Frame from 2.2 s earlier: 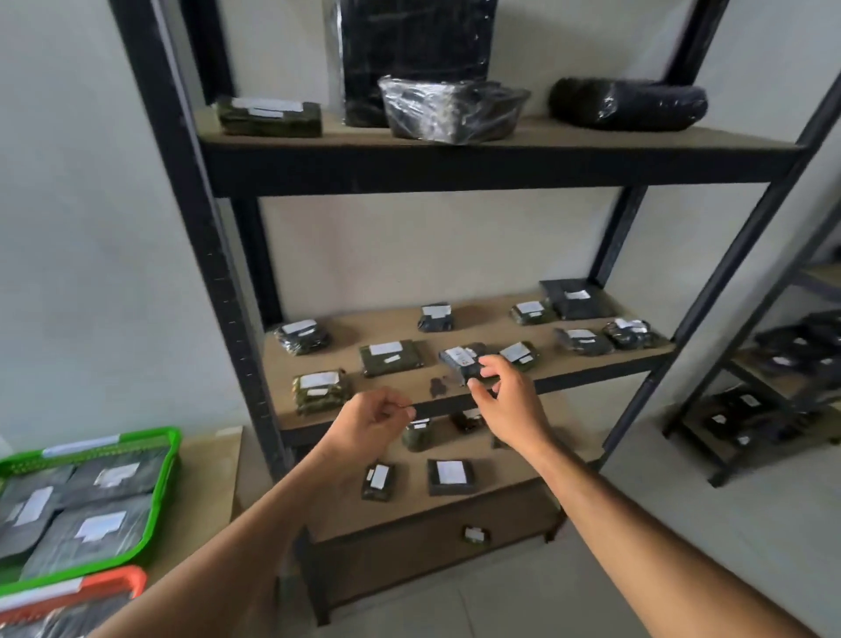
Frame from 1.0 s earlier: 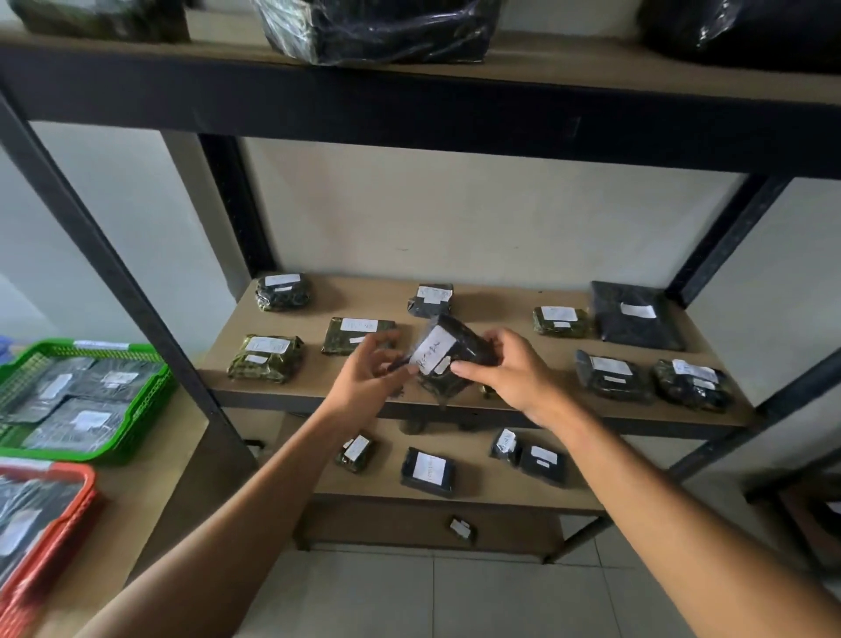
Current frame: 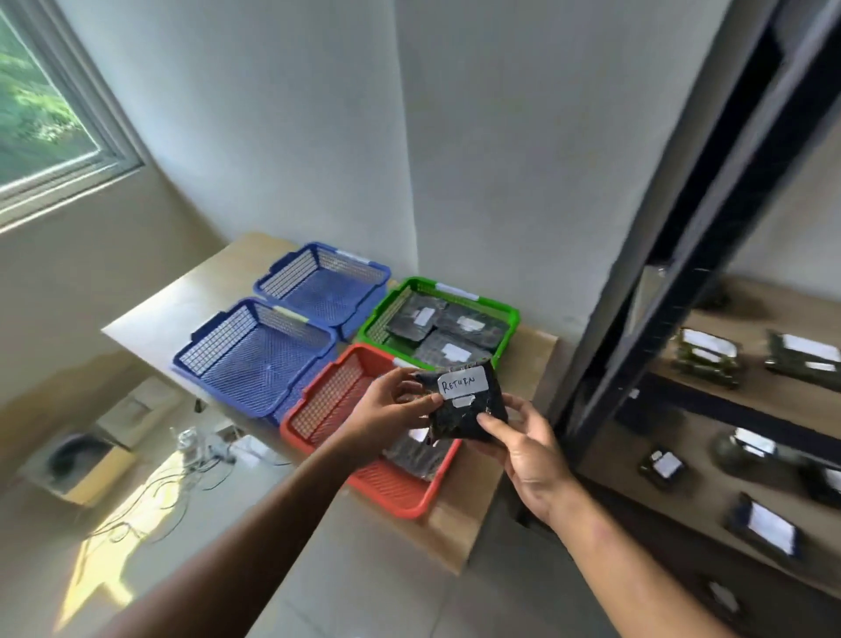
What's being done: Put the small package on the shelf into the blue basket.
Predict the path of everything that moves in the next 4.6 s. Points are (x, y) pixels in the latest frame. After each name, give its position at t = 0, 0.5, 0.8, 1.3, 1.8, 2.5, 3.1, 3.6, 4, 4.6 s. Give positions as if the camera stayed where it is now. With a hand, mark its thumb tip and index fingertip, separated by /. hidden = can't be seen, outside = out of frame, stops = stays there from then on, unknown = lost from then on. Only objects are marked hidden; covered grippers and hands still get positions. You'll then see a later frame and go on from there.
small black wrapped package: (467, 400) (376, 378) (353, 366) (316, 359) (294, 343) (301, 358) stops
left hand: (441, 403)/(435, 384) (324, 388)/(325, 377) (308, 375)/(310, 366) (277, 371)/(281, 366) (228, 405)/(246, 403) (233, 404)/(244, 407) (261, 375)/(282, 351) (419, 392)/(456, 342) (687, 511)/(713, 449) (829, 419)/(837, 383)
right hand: (479, 424)/(488, 403) (388, 386)/(397, 373) (361, 362)/(371, 353) (326, 358)/(335, 345) (301, 340)/(306, 330) (304, 372)/(305, 365) (295, 350)/(315, 333) (479, 398)/(521, 387) (807, 553)/outside outside

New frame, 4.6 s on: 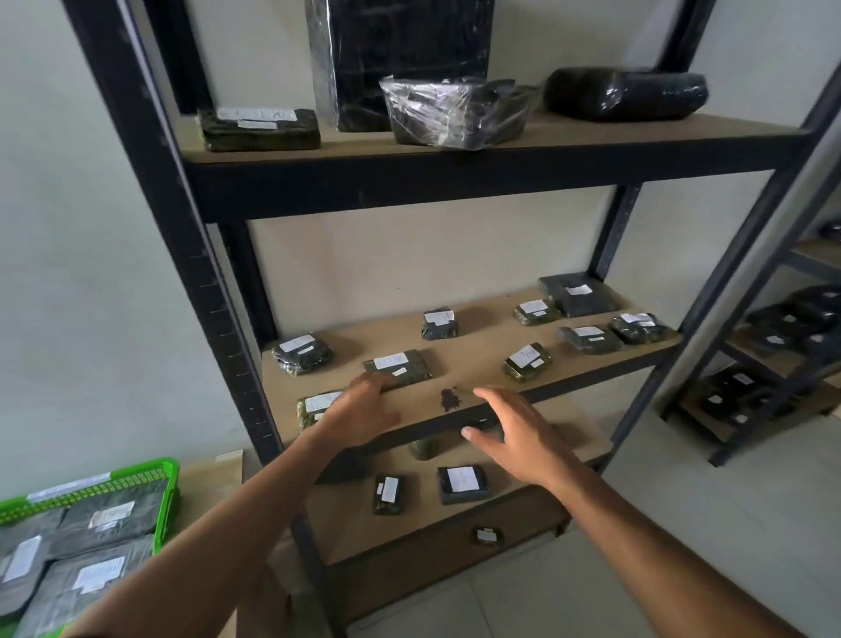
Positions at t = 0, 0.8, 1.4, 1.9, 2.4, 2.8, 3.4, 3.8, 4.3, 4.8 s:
flat olive wrapped package: (398, 367) (405, 368) (418, 374) (389, 424) outside outside outside outside outside outside
left hand: (401, 419)/(398, 386) (403, 399)/(381, 348) (399, 384)/(398, 370) (370, 438)/(363, 423) outside outside outside outside outside outside
right hand: (467, 428)/(477, 387) (450, 415)/(450, 381) (450, 417)/(451, 380) (447, 416)/(443, 386) outside/(248, 637) outside outside outside outside outside

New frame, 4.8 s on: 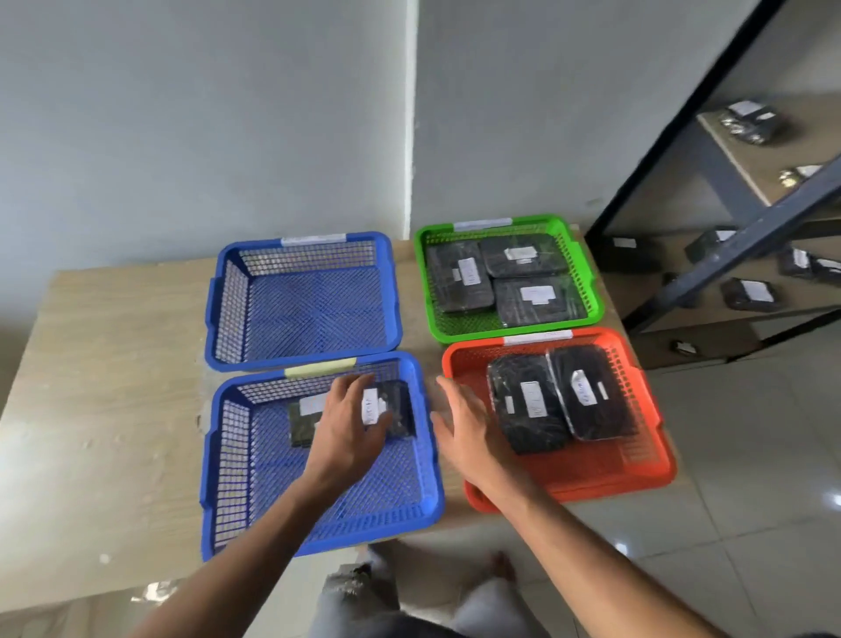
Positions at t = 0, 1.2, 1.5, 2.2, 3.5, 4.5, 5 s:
tiny olive wrapped package: outside outside outside outside (817, 406) (488, 337) (488, 302)
left hand: (390, 412)/(369, 381) outside outside outside (818, 419)/(793, 397) (473, 348)/(474, 339) (429, 321)/(415, 305)
right hand: (435, 414)/(441, 380) outside outside outside outside/(839, 328) (509, 339)/(495, 317) (496, 303)/(495, 291)

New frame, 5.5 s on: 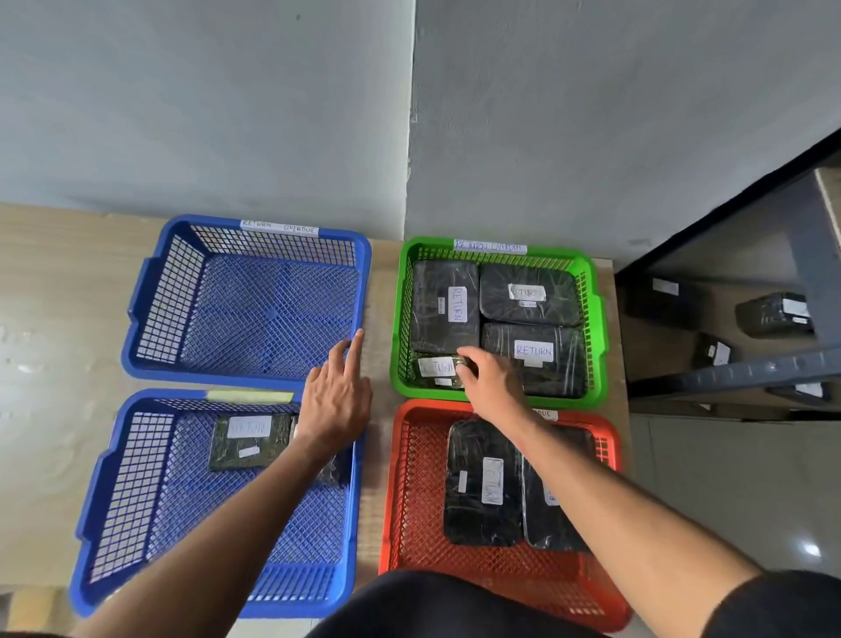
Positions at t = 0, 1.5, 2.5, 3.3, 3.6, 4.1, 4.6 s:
thick shiny olive package: outside outside outside outside outside (681, 594) (353, 542)
left hand: (363, 383)/(354, 334) outside outside outside outside/(837, 461) outside/(560, 635) (182, 623)/(174, 596)
right hand: (461, 368)/(463, 348) outside outside outside outside outside/(729, 604) (356, 600)/(376, 549)

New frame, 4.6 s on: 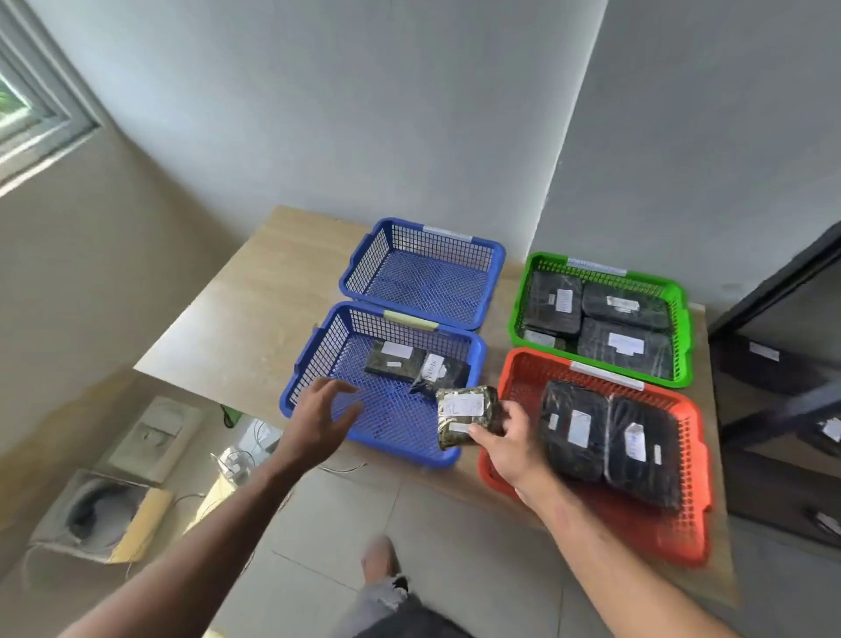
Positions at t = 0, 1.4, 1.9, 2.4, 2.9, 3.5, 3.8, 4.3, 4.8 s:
thick shiny olive package: (468, 414) (420, 414) (425, 408) stops
left hand: (360, 407)/(356, 395) (333, 427)/(316, 427) (487, 452)/(493, 398) outside outside outside outside outside outside
right hand: (470, 434)/(489, 408) (437, 426)/(433, 406) (537, 441)/(558, 409) outside outside outside unknown

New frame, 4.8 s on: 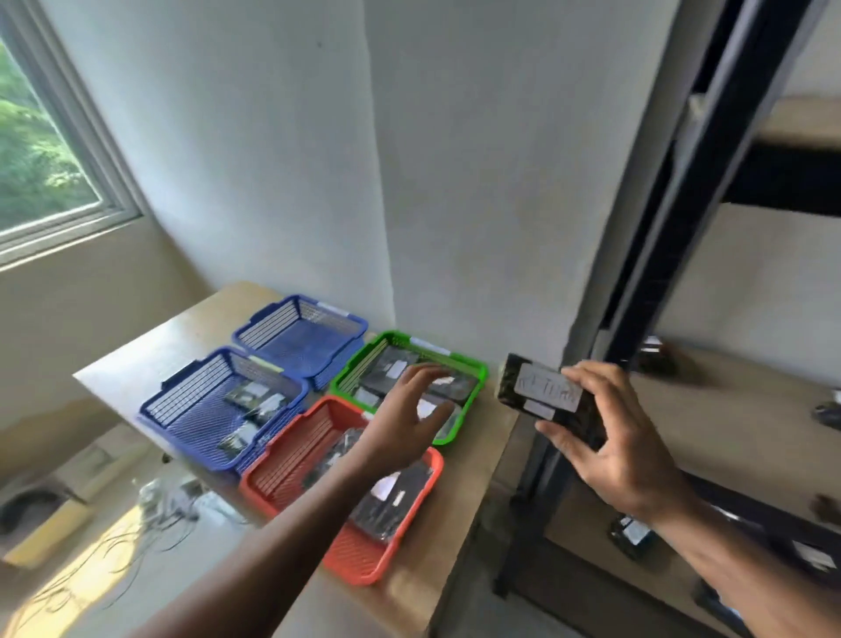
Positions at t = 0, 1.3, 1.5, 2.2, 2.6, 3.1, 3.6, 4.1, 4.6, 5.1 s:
oblong dark olive package: (547, 393) (215, 444) (217, 450) (225, 455) stops
left hand: (450, 404)/(450, 372) (205, 420)/(206, 424) (233, 429)/(217, 434) (240, 428)/(227, 432) (246, 425)/(239, 429) (245, 429)/(234, 435) (245, 435)/(226, 439) (241, 431)/(236, 432) (249, 407)/(234, 419) (230, 411)/(248, 394)
right hand: (542, 424)/(559, 375) (201, 440)/(224, 434) (203, 447)/(225, 443) (211, 453)/(226, 448) (220, 457)/(236, 444) (225, 448)/(247, 427) (240, 446)/(265, 413) (225, 448)/(257, 417) (269, 419)/(288, 394) (264, 418)/(274, 405)

